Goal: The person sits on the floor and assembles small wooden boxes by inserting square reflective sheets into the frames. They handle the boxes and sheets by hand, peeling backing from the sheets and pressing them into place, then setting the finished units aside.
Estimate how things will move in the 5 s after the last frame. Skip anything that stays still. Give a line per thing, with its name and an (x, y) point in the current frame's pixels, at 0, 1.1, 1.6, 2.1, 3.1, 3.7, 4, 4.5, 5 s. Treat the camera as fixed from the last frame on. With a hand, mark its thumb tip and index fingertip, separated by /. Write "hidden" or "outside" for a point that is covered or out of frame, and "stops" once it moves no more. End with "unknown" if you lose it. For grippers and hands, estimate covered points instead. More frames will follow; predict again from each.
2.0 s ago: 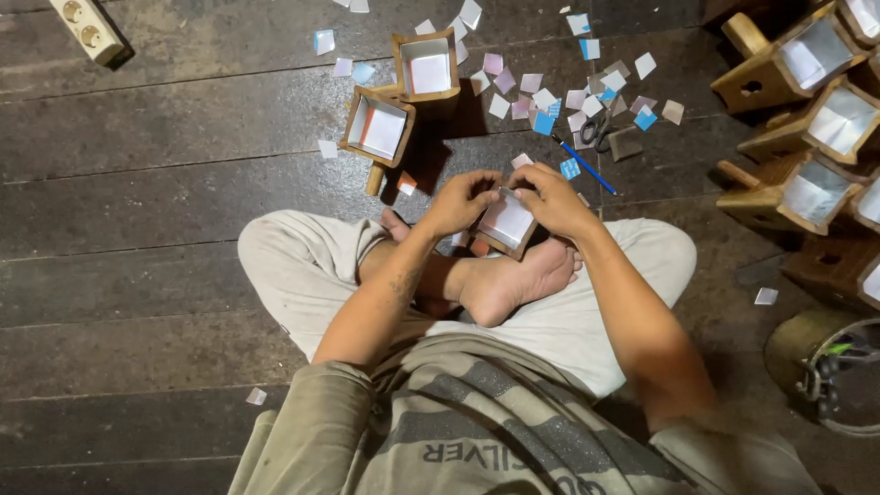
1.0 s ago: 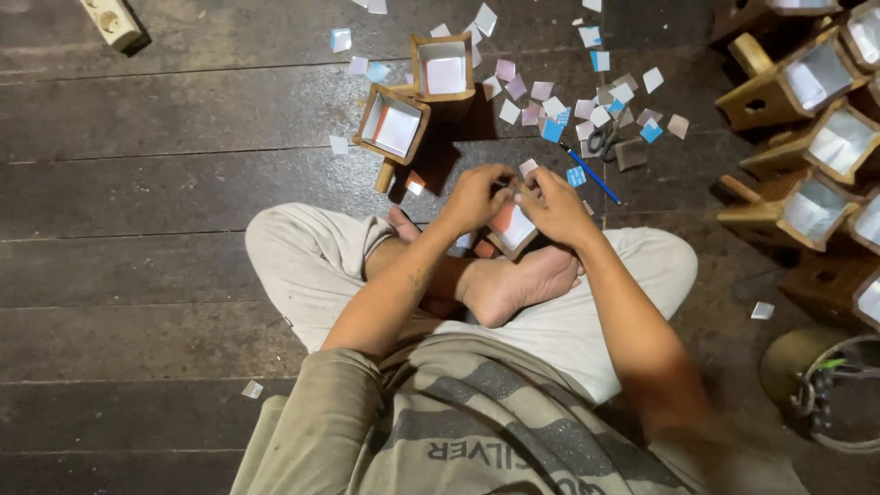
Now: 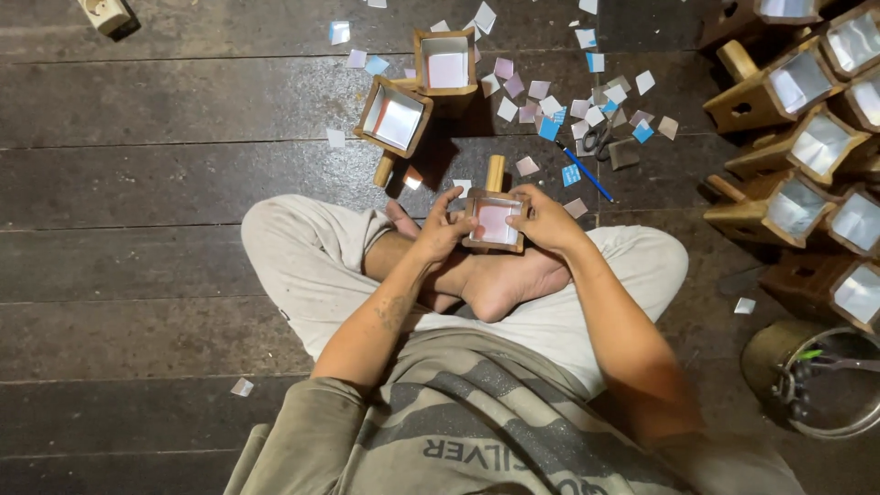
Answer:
wooden box with peg and foil lining: (494, 221) (498, 226) (493, 225) (494, 227) (496, 225) (497, 226) (498, 226) (524, 196) (604, 211)
left hand: (474, 220)/(458, 191) (489, 242)/(466, 198) (491, 241)/(463, 194) (493, 243)/(467, 194) (481, 223)/(460, 204) (485, 230)/(464, 194) (486, 228)/(467, 195) (513, 209)/(494, 160) (592, 224)/(578, 167)
right hand: (506, 222)/(507, 195) (506, 247)/(518, 195) (499, 247)/(513, 198) (503, 201)/(517, 204) (503, 204)/(514, 202) (512, 229)/(511, 195) (513, 228)/(511, 197) (526, 264)/(560, 180) (582, 247)/(663, 185)

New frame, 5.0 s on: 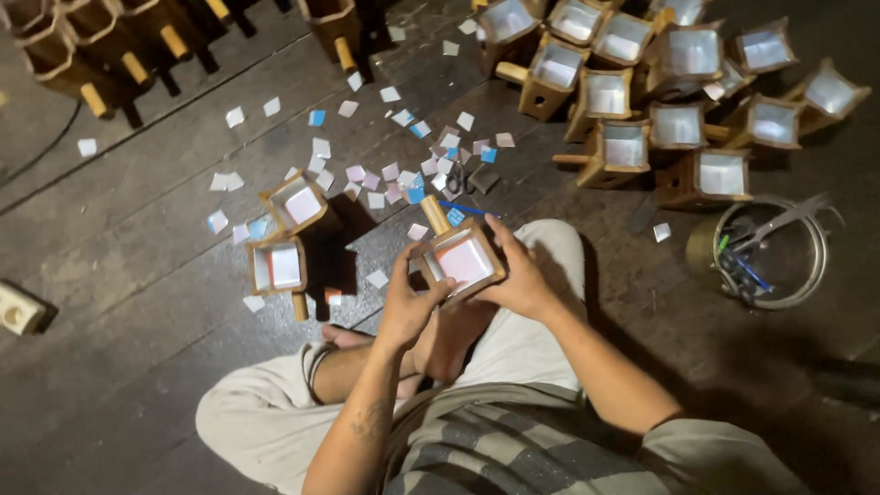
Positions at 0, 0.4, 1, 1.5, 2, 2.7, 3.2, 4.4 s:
wooden box with peg and foil lining: (461, 261) (735, 143) (775, 97) (770, 97) (781, 99) hidden hidden (586, 108)
wooden box with peg: (278, 267) (278, 267) (278, 267) (278, 267) (278, 267) (293, 261) (336, 266) (358, 257)
folded silver reflective sheet: (276, 267) (276, 267) (276, 267) (276, 267) (276, 267) (292, 261) (334, 265) (357, 256)
left hand: (452, 278)/(422, 240) (407, 275)/(390, 242) (388, 290)/(375, 268) (388, 292)/(375, 269) (380, 291)/(364, 267) (282, 278)/(264, 267) (336, 281)/(310, 271) (334, 267)/(330, 260)
right hand: (466, 296)/(489, 217) (694, 194)/(765, 157) (755, 124)/(798, 107) (760, 131)/(794, 103) (763, 154)/(817, 74) (468, 238)/(467, 219) (353, 264)/(358, 226) (372, 253)/(383, 251)

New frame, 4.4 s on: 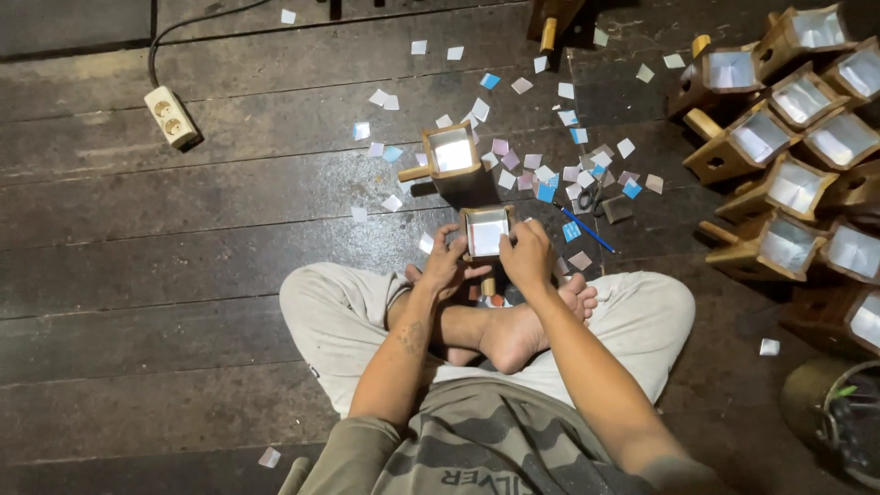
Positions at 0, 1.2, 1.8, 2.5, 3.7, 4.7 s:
folded silver reflective sheet: (487, 234) (476, 300) (450, 333) (473, 345) (491, 346) (494, 350)
left hand: (464, 233)/(456, 225) (478, 287)/(480, 274) (461, 300)/(463, 311) (478, 322)/(480, 327) (480, 332)/(481, 335) (478, 328)/(485, 327)
right hand: (501, 238)/(511, 241) (487, 293)/(491, 277) (469, 331)/(461, 312) (499, 328)/(494, 334) (515, 346)/(518, 321) (523, 344)/(531, 336)

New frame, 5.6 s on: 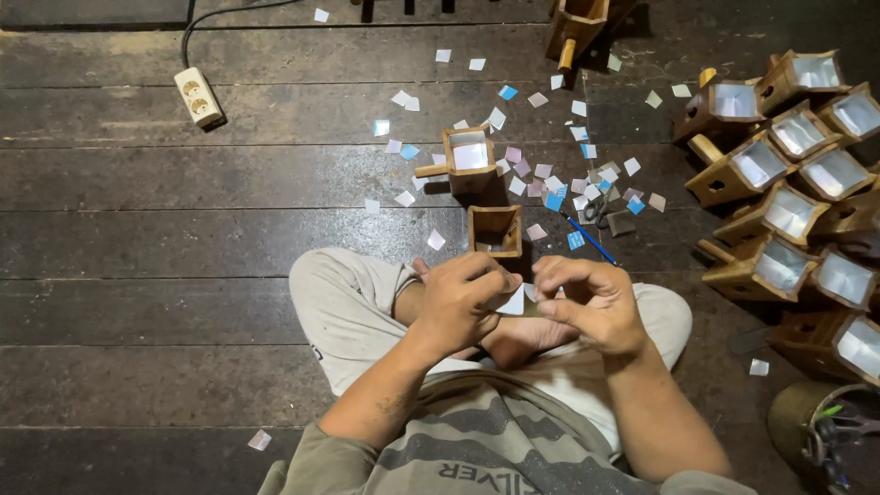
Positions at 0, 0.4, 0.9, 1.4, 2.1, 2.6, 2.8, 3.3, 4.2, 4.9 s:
folded silver reflective sheet: (521, 300) (519, 289) (520, 291) (525, 303) (521, 311) (521, 314) (518, 316) (515, 315) (513, 320) (531, 307)
left hand: (501, 290)/(508, 291) (495, 284)/(501, 285) (516, 296)/(515, 273) (510, 304)/(517, 292) (506, 325)/(501, 281) (502, 318)/(482, 256) (497, 313)/(480, 252) (494, 311)/(471, 244) (491, 318)/(489, 277) (503, 328)/(477, 240)
right hand: (542, 310)/(548, 291) (524, 300)/(525, 278) (546, 290)/(530, 283) (543, 316)/(533, 299) (543, 319)/(531, 305) (546, 316)/(532, 303) (544, 319)/(530, 304) (541, 313)/(528, 299) (539, 299)/(525, 305) (563, 279)/(552, 280)

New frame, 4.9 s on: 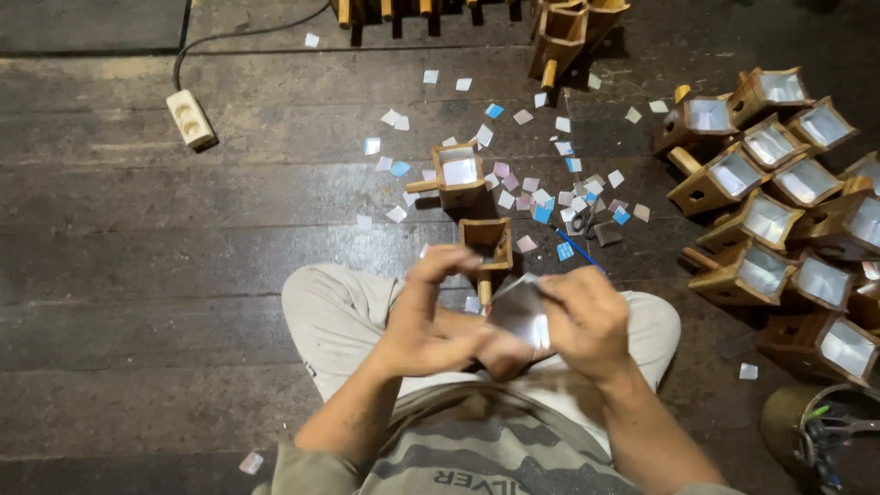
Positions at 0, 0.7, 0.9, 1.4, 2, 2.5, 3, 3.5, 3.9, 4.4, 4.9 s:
folded silver reflective sheet: (520, 315) (519, 301) (522, 304) (508, 278) (497, 295) (503, 308) (498, 315) (498, 305) (494, 298) (497, 314) (503, 312)
left hand: (494, 335)/(466, 250) (502, 292)/(513, 290) (507, 292)/(518, 295) (486, 285)/(489, 249) (478, 287)/(496, 278) (488, 284)/(497, 293) (483, 298)/(496, 304) (477, 305)/(496, 291) (473, 299)/(490, 288) (482, 314)/(501, 297) (487, 311)/(511, 293)
right hand: (550, 289)/(539, 289) (518, 317)/(533, 306) (524, 310)/(524, 309) (547, 268)/(549, 281) (524, 289)/(505, 276) (504, 307)/(510, 286) (507, 305)/(499, 300) (509, 303)/(501, 286) (506, 309)/(504, 279) (511, 313)/(508, 314) (516, 319)/(516, 323)

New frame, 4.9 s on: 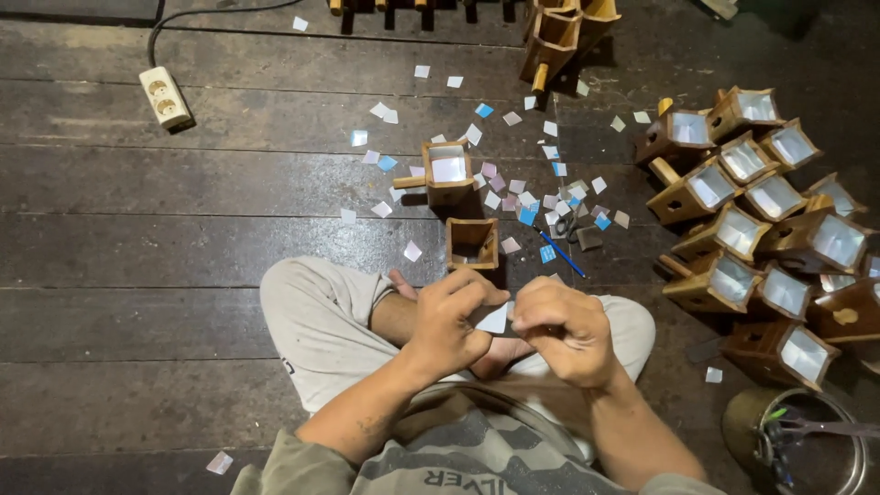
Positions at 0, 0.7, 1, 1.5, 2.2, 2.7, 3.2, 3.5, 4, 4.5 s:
folded silver reflective sheet: (500, 318) (504, 307) (500, 303) (490, 292) (487, 301) (495, 314) (498, 316) (509, 319) (512, 330) (511, 329)
left hand: (483, 316)/(508, 298) (480, 307)/(507, 291) (480, 301)/(500, 289) (457, 293)/(483, 267) (471, 306)/(491, 281) (497, 319)/(500, 295) (492, 316)/(493, 288) (488, 316)/(500, 293) (498, 333)/(496, 307) (495, 335)/(489, 307)
right hand: (513, 324)/(514, 328) (521, 320)/(530, 292) (540, 297)/(538, 289) (526, 297)/(536, 291) (498, 291)/(496, 293) (518, 310)/(508, 301) (522, 327)/(510, 313) (530, 329)/(514, 314) (537, 341)/(520, 325) (539, 335)/(523, 321)

